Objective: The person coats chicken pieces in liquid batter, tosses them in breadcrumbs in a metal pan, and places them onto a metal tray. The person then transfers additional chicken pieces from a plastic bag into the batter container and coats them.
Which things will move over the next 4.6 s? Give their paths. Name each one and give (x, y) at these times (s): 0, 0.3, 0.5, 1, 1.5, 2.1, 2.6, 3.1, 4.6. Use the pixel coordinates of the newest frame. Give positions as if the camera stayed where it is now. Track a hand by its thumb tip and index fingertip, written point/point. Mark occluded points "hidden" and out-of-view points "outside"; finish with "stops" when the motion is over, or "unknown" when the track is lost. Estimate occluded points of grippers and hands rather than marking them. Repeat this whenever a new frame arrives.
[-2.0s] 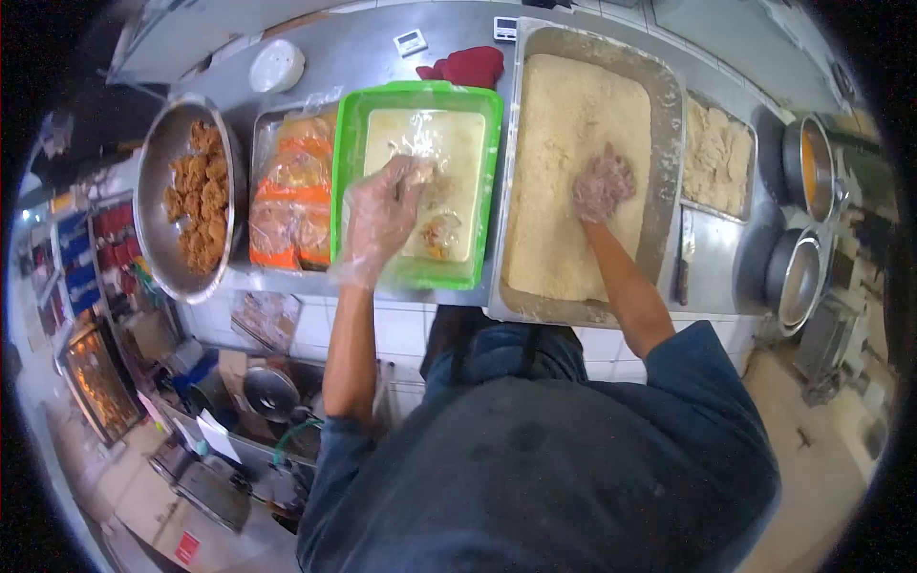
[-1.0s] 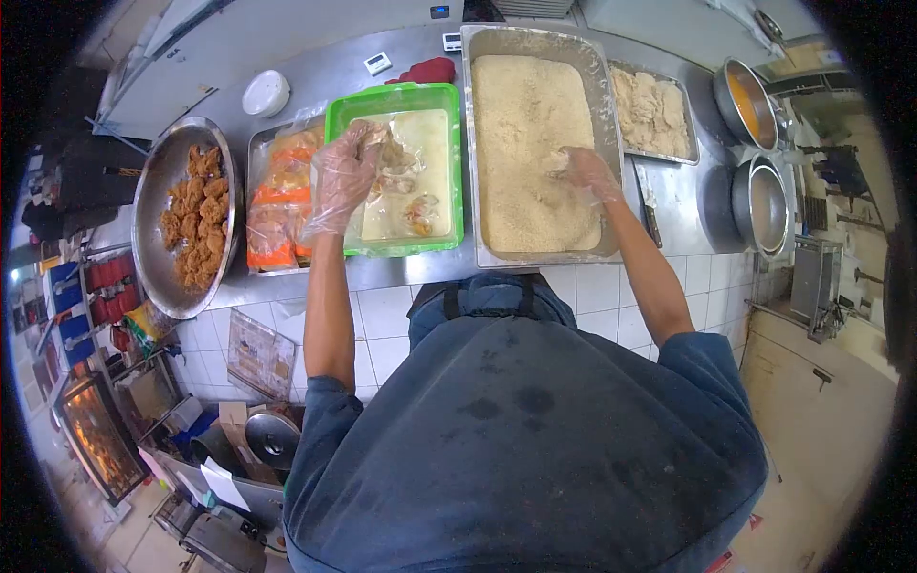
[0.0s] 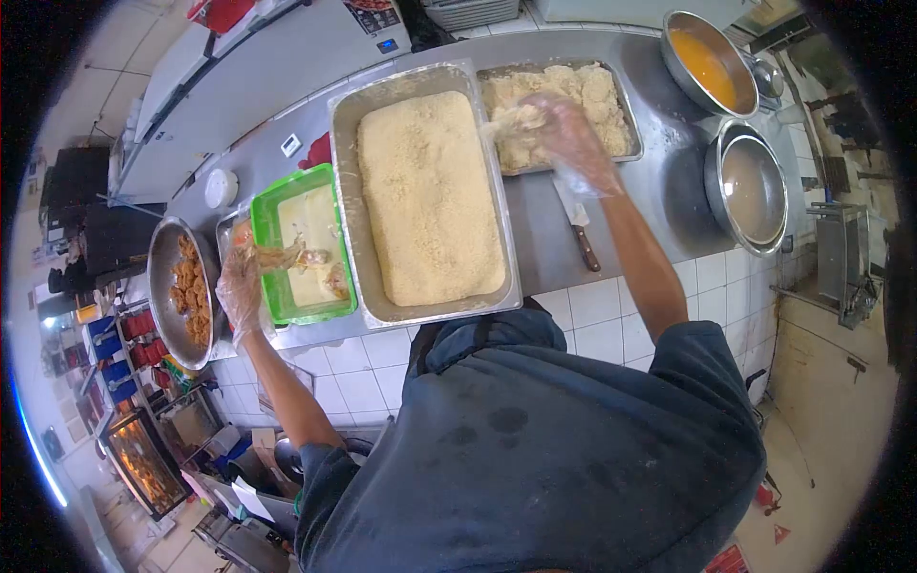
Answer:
breaded chicken piece: (516, 122) (603, 107) (612, 98) (582, 94) hidden hidden hidden hidden hidden
chicken piece: (272, 258) (277, 251) (278, 245) (323, 180) (444, 197) (444, 197) (444, 197) hidden hidden
chicken piece: (315, 256) (315, 256) (315, 256) (315, 256) (315, 256) (312, 254) (287, 244) (269, 223) (286, 277)
left hand: (249, 256)/(241, 246) (261, 245)/(253, 236) (265, 240)/(257, 231) (290, 172)/(293, 152) (411, 266)/(408, 251) (312, 255)/(315, 248) (291, 247)/(287, 238) (276, 226)/(270, 217) (291, 282)/(287, 271)
right hand: (519, 131)/(518, 111) (603, 114)/(606, 90) (613, 105)/(612, 83) (573, 91)/(575, 61) (457, 211)/(465, 186) (393, 228)/(403, 215) (388, 243)/(400, 232) (426, 263)/(460, 261) (399, 234)/(395, 217)

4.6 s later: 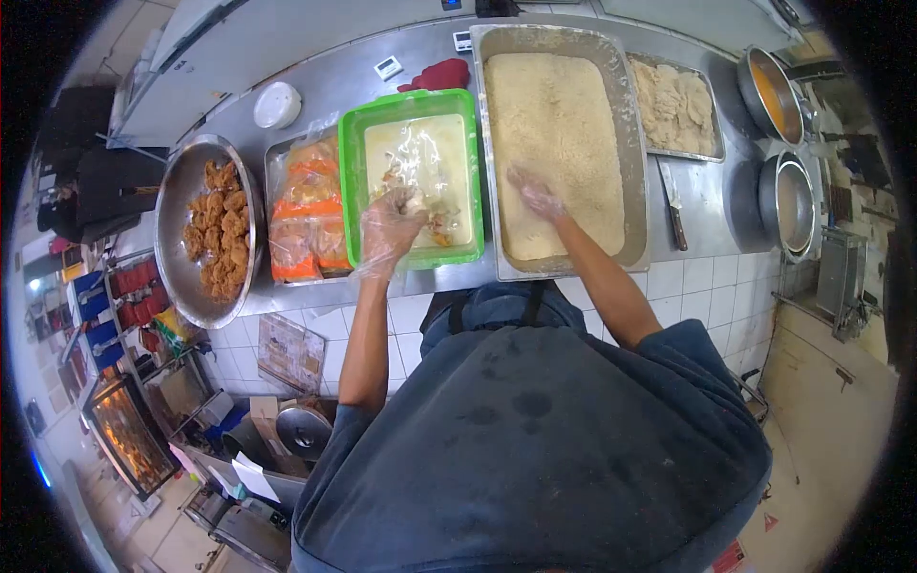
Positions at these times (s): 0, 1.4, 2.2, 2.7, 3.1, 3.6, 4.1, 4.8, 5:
chicken piece: (413, 205) (408, 187) (404, 182) (397, 195) (398, 197) (388, 214) (388, 210) (386, 217) (375, 215)
left hand: (424, 212)/(413, 198) (408, 188)/(399, 184) (417, 168)/(407, 167) (409, 182)/(397, 171) (403, 190)/(394, 179) (396, 207)/(383, 198) (394, 222)/(380, 212) (382, 234)/(371, 223) (378, 236)/(366, 224)
right hand: (515, 184)/(508, 166) (558, 125)/(572, 103) (553, 161)/(566, 138) (567, 127)/(577, 112) (557, 151)/(573, 130) (558, 168)/(574, 148) (557, 172)/(564, 173) (550, 161)/(565, 154) (562, 164)/(573, 139)

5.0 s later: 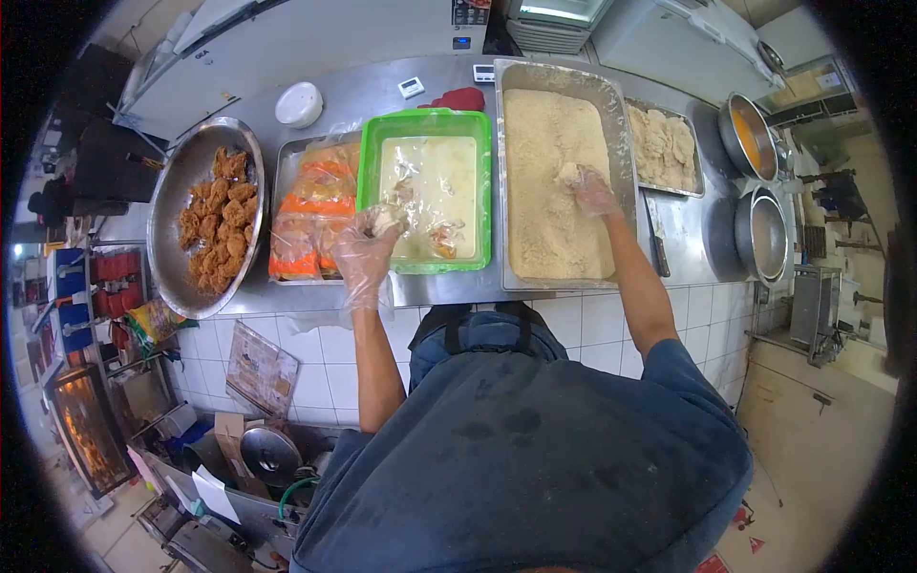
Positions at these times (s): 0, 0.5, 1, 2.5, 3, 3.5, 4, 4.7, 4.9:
chicken piece: (570, 175) (594, 160) (652, 130) (689, 160) hidden hidden hidden hidden hidden
chicken piece: (385, 219) (384, 198) (393, 199) (548, 157) (553, 179) (553, 179) (553, 179) hidden hidden
chicken piece: (444, 238) (444, 238) (444, 238) (444, 238) (444, 238) (446, 238) (453, 240) (447, 199) (446, 202)
left hand: (401, 224)/(390, 213) (394, 208)/(388, 196) (426, 188)/(414, 180) (589, 150)/(584, 144) (441, 222)/(425, 220) (448, 240)/(436, 237) (464, 246)/(450, 242) (455, 202)/(456, 188) (451, 205)/(451, 198)
right hand: (563, 188)/(573, 168) (601, 160)/(611, 142) (657, 136)/(660, 120) (691, 171)/(689, 165) (582, 223)/(590, 212) (561, 234)/(550, 235) (593, 199)/(562, 191) (518, 211)/(513, 210) (524, 215)/(518, 229)

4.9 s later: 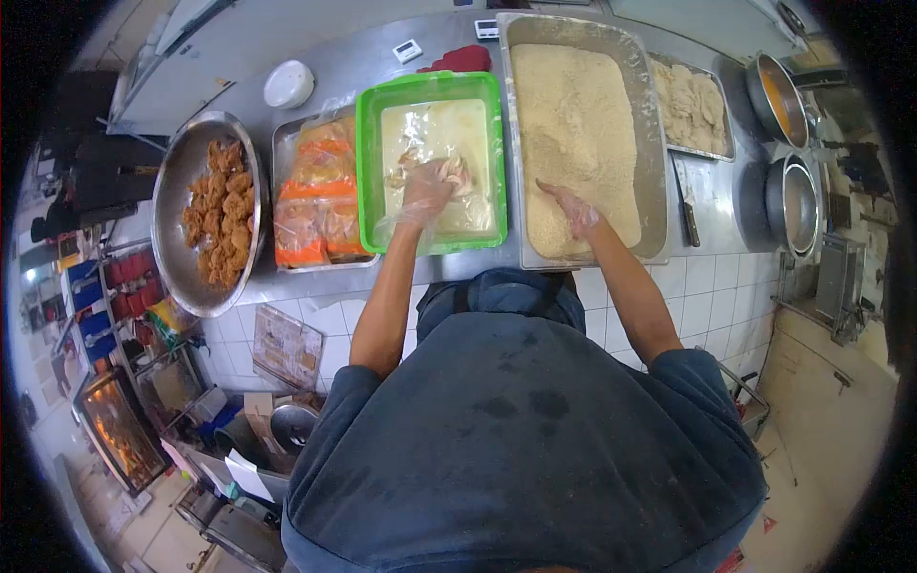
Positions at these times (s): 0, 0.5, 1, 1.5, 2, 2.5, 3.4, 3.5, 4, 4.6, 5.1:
chicken piece: (454, 175) (447, 159) (445, 158) (452, 160) (446, 162) (441, 141) (437, 156) (441, 154) (458, 163) (465, 173) (478, 178)
left hand: (461, 178)/(460, 169) (451, 159)/(445, 156) (435, 159)/(437, 153) (445, 168)/(444, 160) (441, 176)/(435, 171) (442, 153)/(433, 142) (435, 163)/(429, 152) (439, 163)/(433, 152) (457, 172)/(449, 161) (466, 182)/(456, 172) (473, 187)/(469, 174)
right hand: (543, 183)/(537, 197) (578, 181)/(581, 175) (544, 197)/(542, 197) (583, 124)/(599, 134) (567, 141)/(577, 119) (564, 122)/(573, 104) (572, 151)/(582, 126) (573, 134)/(583, 114) (568, 148)/(584, 145) (613, 137)/(604, 117) (608, 138)/(610, 121)

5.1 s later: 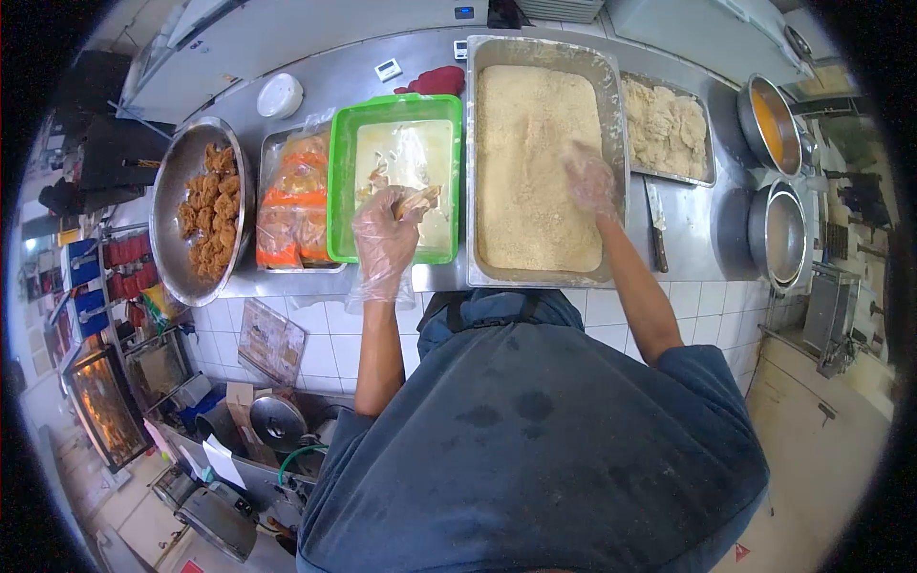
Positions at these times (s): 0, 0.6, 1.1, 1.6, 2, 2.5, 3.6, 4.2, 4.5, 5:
chicken piece: (570, 155) hidden hidden hidden hidden hidden (557, 181) (583, 160) (678, 130) (659, 116)
chicken piece: (417, 202) (405, 214) (403, 208) (394, 208) (391, 213) (387, 188) (391, 185) (396, 174) (403, 180) (419, 179)
left hand: (412, 210)/(409, 198) (406, 218)/(397, 211) (398, 210)/(389, 203) (386, 202)/(378, 195) (383, 201)/(375, 195) (381, 192)/(373, 184) (381, 193)/(375, 186) (404, 178)/(398, 170) (427, 177)/(418, 170) (444, 170)/(436, 163)
right hand: (567, 161)/(573, 143) (520, 213)/(515, 215) (543, 136)/(532, 139) (519, 171)/(531, 147) (526, 145)/(539, 126) (528, 190)/(542, 166) (548, 192)/(556, 173) (581, 166)/(585, 146) (677, 128)/(675, 105) (659, 119)/(661, 98)

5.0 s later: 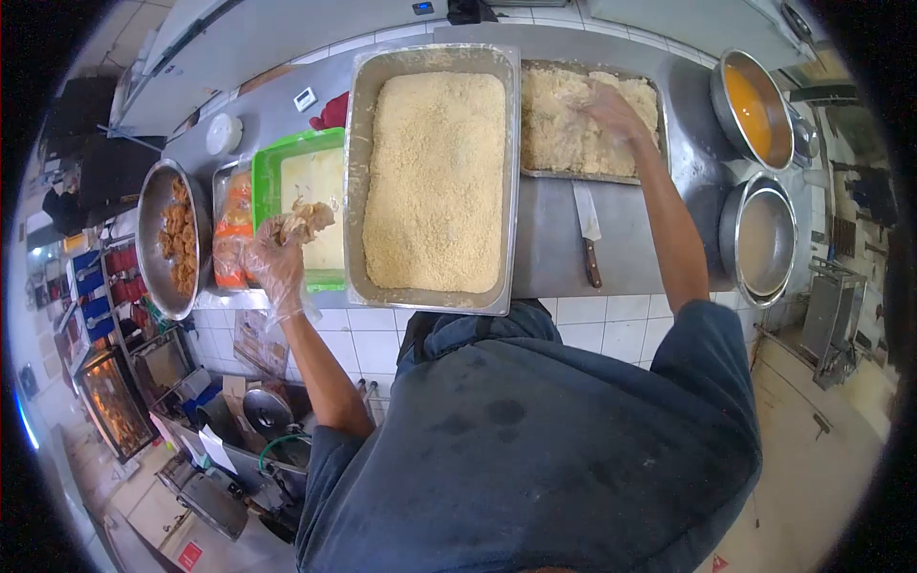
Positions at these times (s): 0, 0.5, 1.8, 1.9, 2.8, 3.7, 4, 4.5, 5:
chicken piece: (304, 221) (321, 193) (435, 166) (435, 166) (435, 166) hidden hidden hidden hidden
chicken piece: (294, 211) (294, 211) (294, 211) (294, 211) (292, 214) (301, 206) (286, 211) (269, 205) (263, 204)
left hand: (298, 224)/(292, 219) (305, 202)/(299, 192) (397, 236)/(395, 224) (391, 247)/(386, 235) (301, 216)/(296, 213) (305, 204)/(302, 205) (284, 208)/(286, 210) (267, 203)/(269, 196) (262, 203)/(264, 198)
right hand: (575, 113)/(583, 86) (446, 188)/(450, 175) (453, 252)/(464, 238) (454, 256)/(463, 241) (430, 234)/(433, 244) (383, 204)/(379, 194) (377, 206)/(383, 193) (397, 223)/(387, 233) (411, 209)/(427, 180)

